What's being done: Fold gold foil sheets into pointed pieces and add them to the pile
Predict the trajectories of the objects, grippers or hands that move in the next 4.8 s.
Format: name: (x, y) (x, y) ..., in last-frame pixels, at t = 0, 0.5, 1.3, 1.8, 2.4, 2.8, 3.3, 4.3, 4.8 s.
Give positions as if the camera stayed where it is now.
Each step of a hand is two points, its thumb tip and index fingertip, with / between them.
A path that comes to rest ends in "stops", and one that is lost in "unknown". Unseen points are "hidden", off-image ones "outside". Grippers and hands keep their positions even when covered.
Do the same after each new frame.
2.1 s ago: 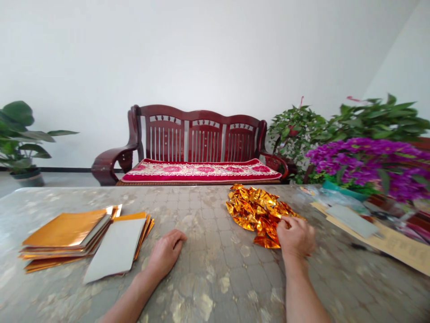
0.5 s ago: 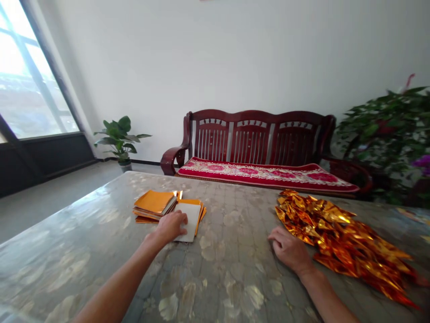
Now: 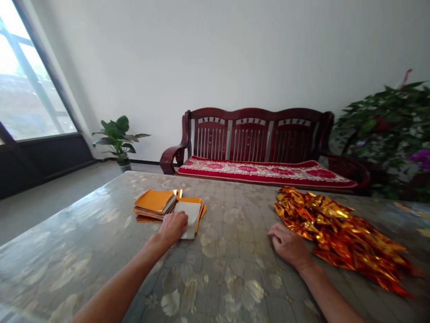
gold foil sheet with white back: (187, 218) (192, 221) (239, 232) (243, 227) (243, 229) (248, 232) (243, 235) (241, 229) (243, 229)
left hand: (183, 222)/(184, 227) (191, 225)/(193, 228) (238, 257)/(239, 243) (236, 242)/(237, 241) (234, 238)/(232, 243) (233, 243)/(236, 243) (226, 236)/(231, 235) (237, 242)/(239, 242) (234, 238)/(232, 243)
right hand: (278, 235)/(270, 236) (274, 233)/(263, 228) (260, 241)/(252, 240) (254, 242)/(252, 247) (254, 239)/(255, 248) (250, 245)/(249, 248) (260, 240)/(256, 239) (254, 245)/(255, 250) (253, 241)/(255, 247)

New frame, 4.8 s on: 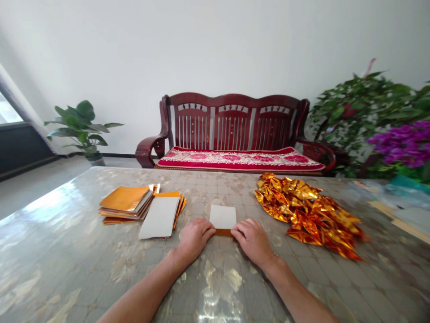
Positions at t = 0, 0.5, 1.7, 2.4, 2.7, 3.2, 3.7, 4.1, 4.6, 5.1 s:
gold foil sheet with white back: (223, 219) (222, 219) (221, 220) (221, 219) (221, 220) (221, 218) (212, 209) (223, 216) (226, 218) (222, 221)
left hand: (214, 229)/(213, 235) (213, 227)/(209, 232) (212, 231)/(206, 233) (216, 240)/(219, 240) (211, 243)/(216, 238) (214, 237)/(214, 238) (210, 223)/(211, 227) (223, 228)/(221, 234) (218, 229)/(218, 232) (215, 229)/(215, 233)
right hand: (233, 230)/(234, 235) (234, 230)/(236, 235) (234, 230)/(236, 234) (225, 237)/(221, 238) (236, 237)/(231, 239) (236, 233)/(234, 237) (238, 226)/(232, 216) (227, 231)/(219, 223) (232, 229)/(227, 231) (230, 229)/(232, 234)

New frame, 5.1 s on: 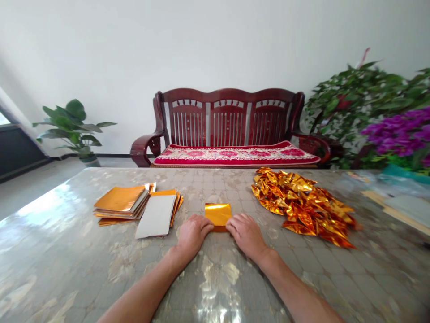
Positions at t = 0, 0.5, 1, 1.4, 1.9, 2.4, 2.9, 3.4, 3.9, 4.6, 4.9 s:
gold foil sheet with white back: (218, 217) (217, 216) (217, 215) (217, 215) (218, 215) (218, 214) (219, 216) (216, 213) (221, 206) (217, 224) (219, 222)
left hand: (212, 225)/(212, 229) (210, 222)/(208, 226) (209, 222)/(208, 223) (210, 222)/(207, 221) (211, 223)/(211, 221) (211, 238)/(218, 228) (208, 233)/(211, 232) (208, 229)/(210, 231) (209, 213)/(207, 214) (214, 226)/(219, 227) (212, 221)/(215, 212)
right hand: (227, 225)/(229, 229) (227, 221)/(230, 226) (227, 223)/(230, 226) (227, 222)/(229, 225) (227, 222)/(228, 222) (229, 231)/(223, 228) (236, 228)/(233, 231) (235, 222)/(233, 226) (234, 219)/(235, 206) (231, 223)/(222, 220) (233, 222)/(225, 220)

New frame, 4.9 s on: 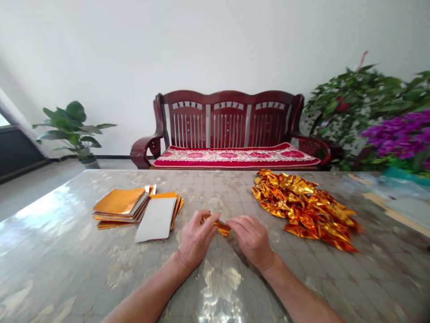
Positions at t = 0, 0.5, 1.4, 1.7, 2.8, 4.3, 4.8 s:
gold foil sheet with white back: (220, 225) (221, 219) (220, 221) (220, 223) (218, 222) (221, 225) (217, 239)
left hand: (213, 224)/(216, 215) (211, 224)/(215, 224) (213, 230)/(212, 234) (212, 227)/(208, 232) (211, 224)/(204, 229) (210, 231)/(214, 229) (213, 229)/(222, 217)
right hand: (235, 225)/(226, 223) (232, 229)/(227, 229) (228, 231)/(229, 234) (228, 228)/(230, 232) (229, 226)/(229, 226) (221, 250)/(220, 253) (227, 232)/(219, 234)

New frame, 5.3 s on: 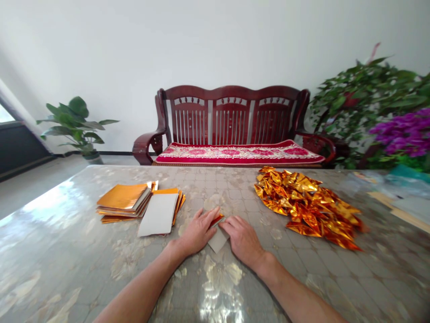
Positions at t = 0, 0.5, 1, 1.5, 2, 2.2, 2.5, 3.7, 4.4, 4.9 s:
gold foil sheet with white back: (218, 236) (218, 236) (217, 236) (219, 228) (219, 225) stops
left hand: (214, 228)/(222, 209) (213, 229)/(221, 208) (216, 230)/(219, 208) (220, 246)/(221, 233) (213, 241)/(217, 237) (215, 230)/(215, 236) (213, 227)/(212, 231) (208, 225)/(206, 227) (205, 225)/(204, 228) (207, 225)/(209, 220)
right hand: (225, 229)/(219, 228) (228, 228)/(219, 223) (224, 229)/(220, 229) (229, 232)/(226, 230) (230, 229)/(230, 234) (228, 233)/(227, 227) (230, 220)/(230, 224) (227, 219)/(227, 222) (231, 218)/(227, 218) (231, 218)/(230, 216)

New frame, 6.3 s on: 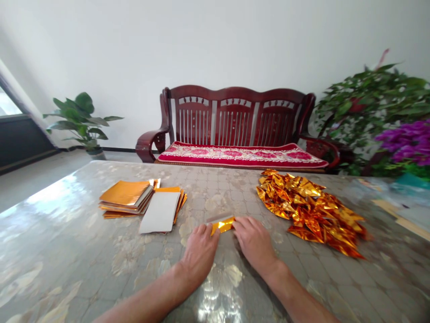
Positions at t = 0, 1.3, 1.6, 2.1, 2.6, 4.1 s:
left hand: (214, 240)/(218, 233) (212, 222)/(213, 221) (213, 226)/(216, 218) stops
right hand: (236, 229)/(231, 227) (226, 229)/(225, 232) (225, 229)/(226, 233) (226, 224)/(227, 232) stops

